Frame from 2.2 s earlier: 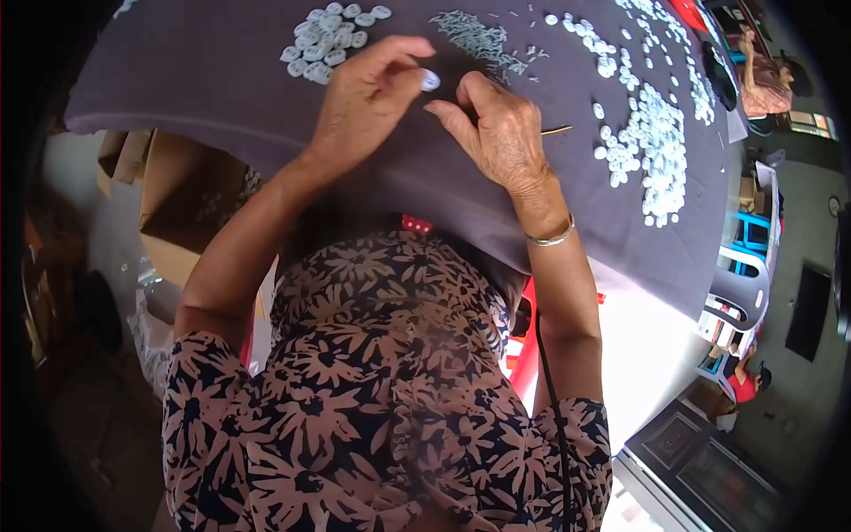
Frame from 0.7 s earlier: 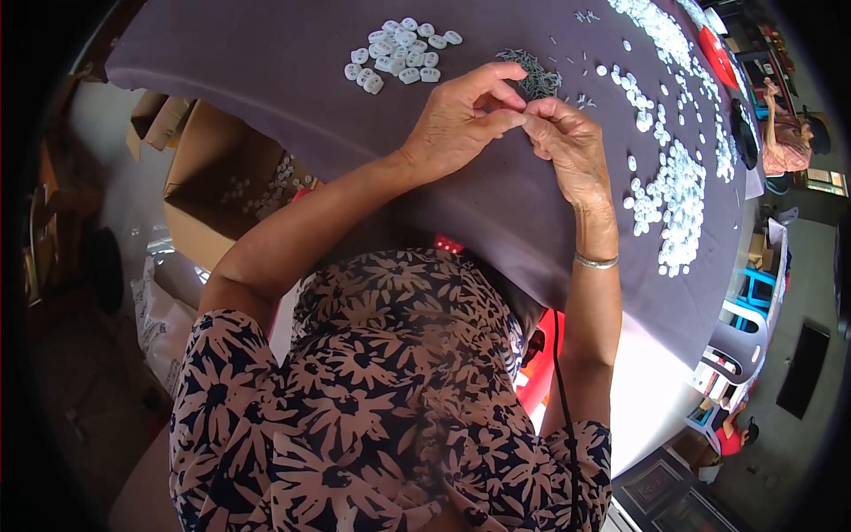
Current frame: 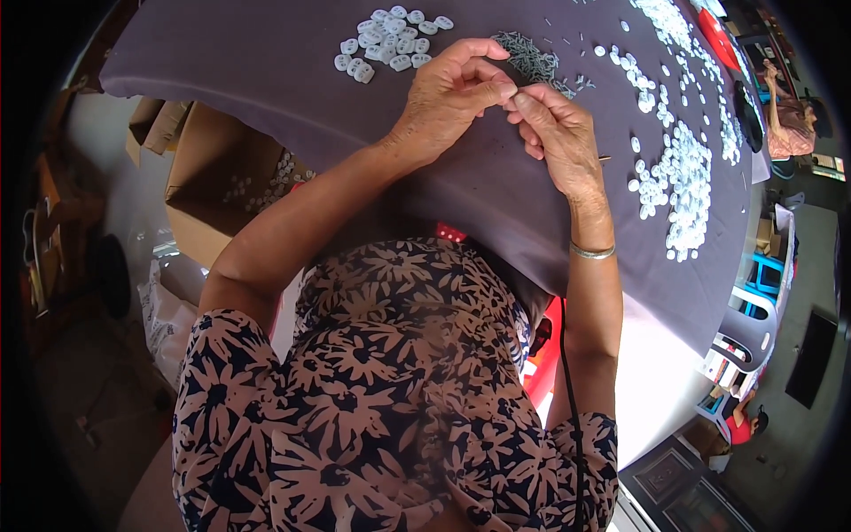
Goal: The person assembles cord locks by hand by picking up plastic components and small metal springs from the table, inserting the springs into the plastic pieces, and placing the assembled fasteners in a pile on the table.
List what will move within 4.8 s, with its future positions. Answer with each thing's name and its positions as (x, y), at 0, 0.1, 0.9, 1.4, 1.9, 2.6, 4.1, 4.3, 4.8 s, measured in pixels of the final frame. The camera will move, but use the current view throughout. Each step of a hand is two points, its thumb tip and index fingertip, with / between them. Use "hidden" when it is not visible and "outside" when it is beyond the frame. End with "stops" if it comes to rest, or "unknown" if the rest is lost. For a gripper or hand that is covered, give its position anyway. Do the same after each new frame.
left hand: (513, 88)/(511, 56) (515, 90)/(514, 57) (509, 90)/(514, 58) (510, 94)/(513, 65) (512, 99)/(519, 74) (508, 95)/(511, 71) (492, 89)/(500, 68) stops
right hand: (522, 95)/(511, 101) (517, 99)/(510, 103) (522, 103)/(521, 99) (525, 102)/(522, 99) (528, 102)/(525, 102) (526, 100)/(525, 102) (670, 124)/(671, 119) (650, 95)/(653, 92) (623, 112)/(624, 107)

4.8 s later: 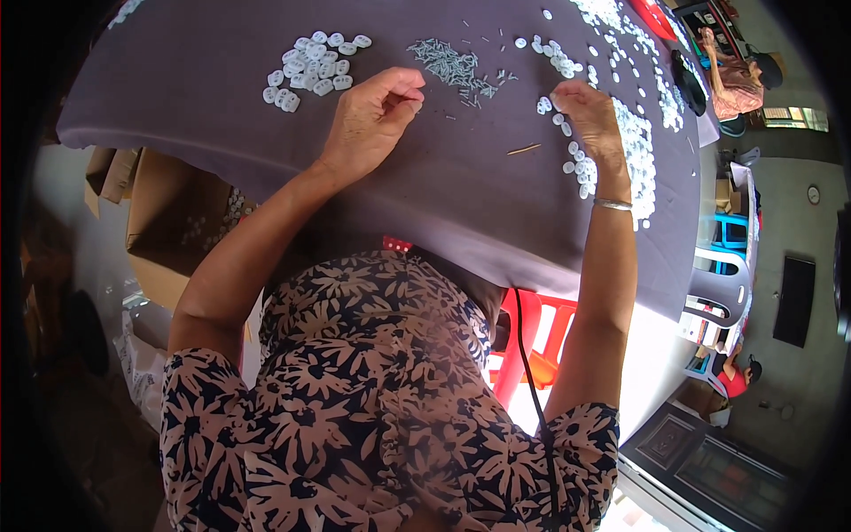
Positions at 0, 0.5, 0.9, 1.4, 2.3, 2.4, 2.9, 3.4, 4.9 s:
small white plastic cord lock insert: hidden (457, 106) (446, 124) (432, 109) (395, 79) (397, 81) (433, 107) (434, 107) (428, 110)
left hand: (415, 102)/(422, 82) (445, 113)/(443, 74) (440, 121)/(440, 86) (425, 108)/(423, 82) (390, 81)/(390, 56) (390, 80)/(390, 56) (427, 105)/(426, 77) (427, 106)/(423, 78) (423, 109)/(420, 82)
right hand: (551, 99)/(552, 94) (459, 102)/(460, 87) (446, 108)/(442, 92) (439, 114)/(431, 116) (423, 108)/(425, 99) (418, 110)/(419, 100) (458, 91)/(455, 89) (443, 93)/(438, 92) (535, 79)/(531, 75)

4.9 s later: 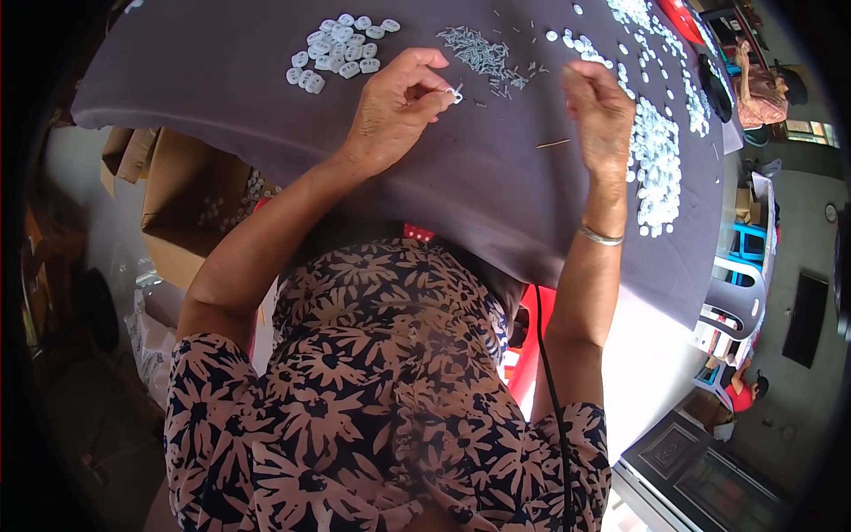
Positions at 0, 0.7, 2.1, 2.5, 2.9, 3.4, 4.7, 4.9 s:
white oval cord lock housing: hidden (576, 97) (472, 85) (467, 89) (463, 88) (465, 93) (454, 105) (453, 107)
left hand: (452, 96)/(449, 68) (451, 95)/(449, 69) (455, 99)/(452, 70) (455, 98)/(452, 70) (455, 92)/(446, 60) (451, 90)/(452, 65) (441, 100)/(467, 80) (440, 96)/(461, 77)
right hand: (566, 72)/(562, 68) (579, 98)/(583, 92) (478, 82)/(474, 71) (473, 84)/(470, 74) (460, 103)/(459, 82) (460, 104)/(464, 81) (440, 118)/(461, 117) (438, 112)/(465, 110)

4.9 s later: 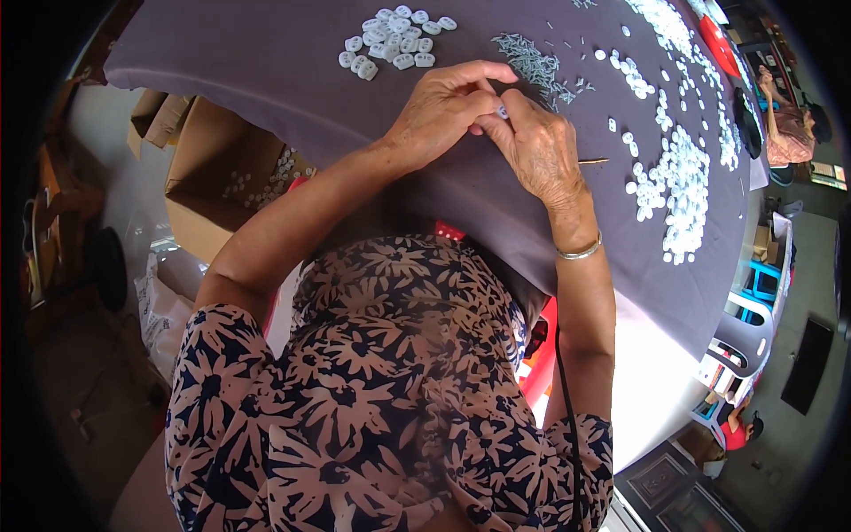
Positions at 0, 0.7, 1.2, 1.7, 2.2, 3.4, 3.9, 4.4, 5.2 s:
white oval cord lock housing: (503, 112) (403, 36) hidden hidden hidden hidden hidden hidden hidden
small white plastic cord lock insert: (612, 124) (612, 124) (612, 124) (612, 124) (608, 124) (506, 105) (509, 101) (506, 104) (511, 108)
left hand: (491, 100)/(513, 84) (425, 24)/(428, 12) (497, 74)/(473, 115) (496, 74)/(471, 115) (508, 93)/(476, 119) (502, 108)/(506, 69) stops
right hand: (487, 115)/(513, 117) (570, 100)/(568, 99) (658, 127)/(659, 124) (619, 119)/(622, 111) (610, 125)/(617, 122) (515, 104)/(513, 104) (519, 103)/(514, 102) (530, 110)/(532, 109) (517, 93)/(512, 91)

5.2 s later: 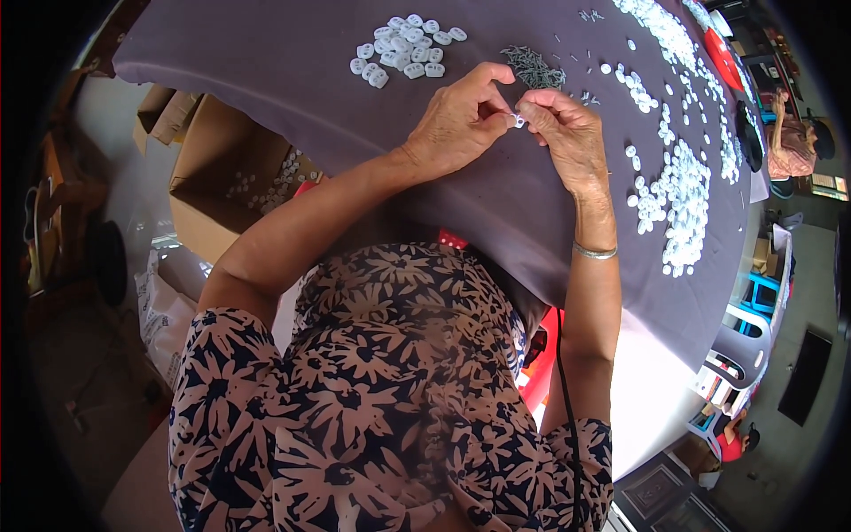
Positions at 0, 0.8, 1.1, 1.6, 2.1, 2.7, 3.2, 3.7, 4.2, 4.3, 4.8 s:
white oval cord lock housing: (630, 150) (630, 150) (630, 150) (630, 150) (599, 132) (549, 108) (524, 106) (518, 110) (519, 112) (519, 112) (524, 118)
left hand: (509, 119)/(509, 81) (504, 119)/(501, 83) (506, 119)/(497, 109) (503, 119)/(499, 83) (506, 117)/(502, 80) (507, 118)/(506, 80) (505, 119)/(508, 81) (506, 119)/(508, 82) (507, 117)/(505, 78) (507, 116)/(507, 80) (518, 113)/(519, 85)
right hand: (524, 106)/(520, 104) (511, 110)/(515, 113) (509, 112)/(515, 113) (640, 141)/(644, 142) (618, 142)/(629, 145) (552, 109)/(552, 103) (531, 102)/(524, 95) (526, 105)/(520, 97) (512, 131)/(516, 107) stops

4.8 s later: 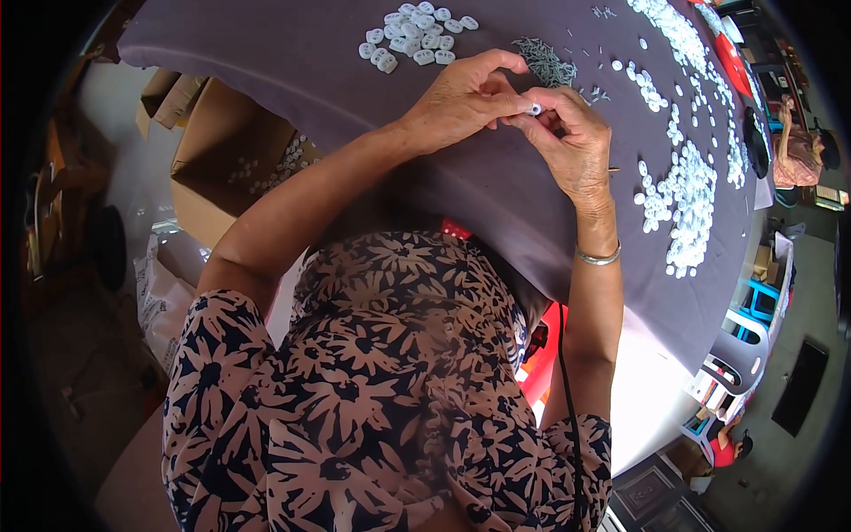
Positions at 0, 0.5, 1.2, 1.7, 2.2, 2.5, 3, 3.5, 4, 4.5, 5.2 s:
white oval cord lock housing: (535, 109) (526, 121) (520, 109) (514, 100) hidden hidden hidden hidden hidden hidden hidden
small white plastic cord lock insert: hidden hidden hidden hidden hidden hidden hidden (580, 111) (533, 102) (525, 116) (530, 116)
left hand: (528, 104)/(530, 77) (527, 111)/(529, 85) (511, 112)/(541, 96) (498, 92)/(509, 79) (457, 52)/(472, 33) (498, 108)/(515, 99) (502, 113)/(513, 108) (525, 118)/(533, 103) (520, 108)/(527, 101) (516, 113)/(522, 106) (521, 117)/(536, 89)
right hand: (523, 117)/(527, 98) (508, 125)/(524, 106) (506, 127)/(524, 127) (512, 111)/(532, 110) (669, 129)/(671, 132) (669, 125)/(675, 128) (664, 116)/(672, 126) (591, 112)/(585, 106) (534, 110)/(533, 106) stops

